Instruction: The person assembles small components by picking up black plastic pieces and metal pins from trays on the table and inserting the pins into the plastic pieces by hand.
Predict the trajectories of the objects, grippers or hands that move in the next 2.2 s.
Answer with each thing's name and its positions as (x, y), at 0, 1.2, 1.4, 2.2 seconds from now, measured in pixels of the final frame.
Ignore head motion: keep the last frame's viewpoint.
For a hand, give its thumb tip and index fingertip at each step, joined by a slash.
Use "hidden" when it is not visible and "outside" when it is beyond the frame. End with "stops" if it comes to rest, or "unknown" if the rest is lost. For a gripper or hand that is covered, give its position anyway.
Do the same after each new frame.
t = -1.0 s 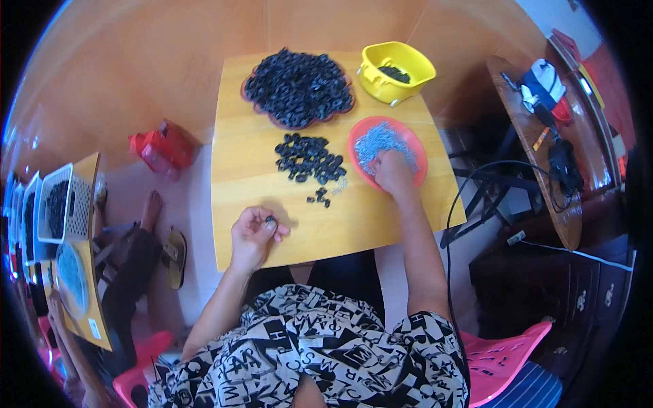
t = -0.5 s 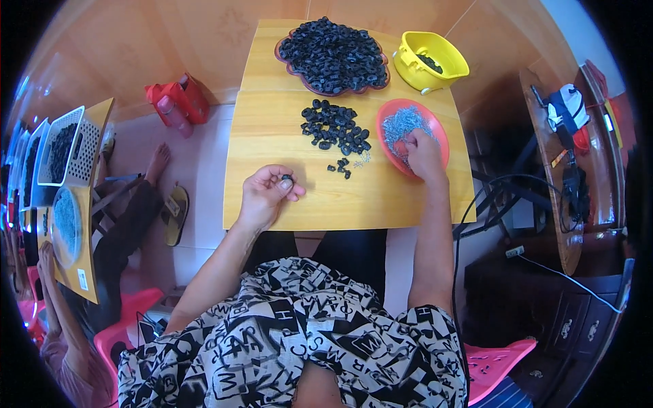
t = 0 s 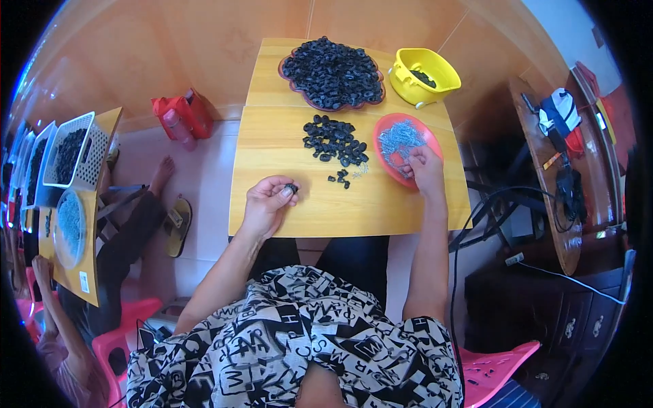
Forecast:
small black plastic piece: (292, 188) hidden hidden (367, 183)
small metal pin: hidden (406, 168) (405, 170) (369, 172)
left hand: (289, 193)/(290, 183) (401, 174)/(402, 172) (401, 171)/(400, 174) (364, 177)/(370, 179)
right hand: (410, 158)/(409, 156) (412, 173)/(411, 170) (409, 173)/(408, 170) (377, 177)/(376, 171)

